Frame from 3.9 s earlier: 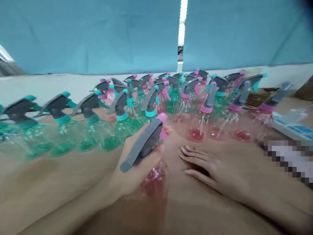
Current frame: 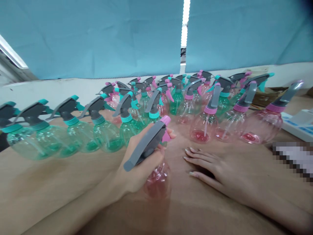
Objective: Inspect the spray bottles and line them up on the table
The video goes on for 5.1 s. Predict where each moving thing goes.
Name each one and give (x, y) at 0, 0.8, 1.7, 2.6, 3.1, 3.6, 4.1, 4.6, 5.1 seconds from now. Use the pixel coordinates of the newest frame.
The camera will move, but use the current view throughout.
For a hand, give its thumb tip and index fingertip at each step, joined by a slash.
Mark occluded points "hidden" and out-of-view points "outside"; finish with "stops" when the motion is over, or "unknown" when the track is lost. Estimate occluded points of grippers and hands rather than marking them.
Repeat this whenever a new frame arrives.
pink spray bottle with grey head: (157, 167) (155, 166) (156, 166) (156, 167) (156, 167) (155, 173) (154, 178) (155, 202) (177, 158)

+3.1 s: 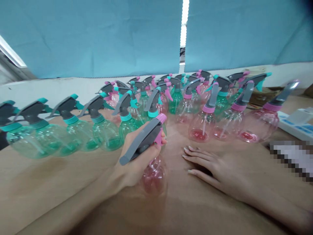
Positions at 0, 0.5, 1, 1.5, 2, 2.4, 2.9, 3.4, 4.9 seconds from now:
pink spray bottle with grey head: (154, 163) (153, 168) (152, 173) (153, 194) (176, 155) (180, 129) (179, 121) (182, 116) (182, 116)
pink spray bottle with grey head: (205, 117) (205, 117) (205, 117) (205, 117) (205, 117) (205, 117) (205, 117) (205, 117) (224, 137)
right hand: (192, 172)/(183, 157) (189, 173)/(182, 157) (174, 186)/(171, 156) (146, 218)/(151, 161) (172, 171)/(177, 141) (177, 142)/(182, 122) (178, 130)/(184, 112) (186, 129)/(190, 111) (215, 140)/(228, 138)

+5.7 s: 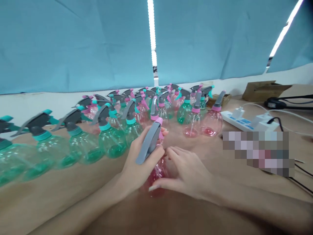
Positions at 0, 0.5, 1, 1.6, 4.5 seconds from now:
pink spray bottle with grey head: (156, 163) (139, 159) (137, 159) hidden (138, 156)
left hand: (160, 147)/(167, 137) (143, 144)/(140, 144) (144, 148)/(143, 149) unknown
right hand: (150, 188)/(164, 163) (159, 187)/(154, 162) (164, 188)/(155, 163) (165, 182)/(156, 162) (166, 170)/(161, 157)

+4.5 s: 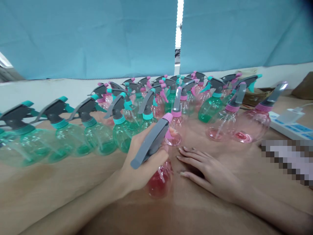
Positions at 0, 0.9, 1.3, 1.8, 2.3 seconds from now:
left hand: (162, 148)/(162, 148) (165, 148)/(161, 148) (163, 146)/(160, 146) (161, 151)/(169, 145) (164, 149)/(166, 151)

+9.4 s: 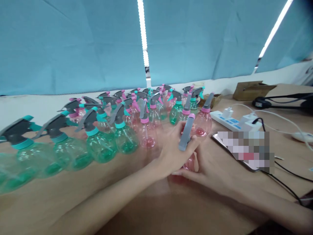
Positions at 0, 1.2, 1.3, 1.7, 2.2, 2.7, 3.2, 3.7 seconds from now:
pink spray bottle with grey head: (188, 151) (167, 127) (167, 126) (166, 123) stops
pink spray bottle with grey head: (185, 116) (185, 116) (185, 116) (185, 116) (185, 116) (185, 116) (187, 120) (190, 149)
left hand: (195, 136)/(196, 130) (163, 165)/(163, 154) (163, 166)/(163, 154) (162, 167)/(164, 155) (162, 166)/(164, 154) (162, 165)/(163, 154) (162, 164)/(164, 154) (169, 163)/(167, 146)
right hand: (178, 168)/(182, 140) (163, 133)/(168, 125) (162, 132)/(166, 122) (161, 130)/(164, 115) (173, 130)/(174, 114) (184, 118)/(190, 107) (183, 121)/(188, 119) (184, 156)/(191, 147)

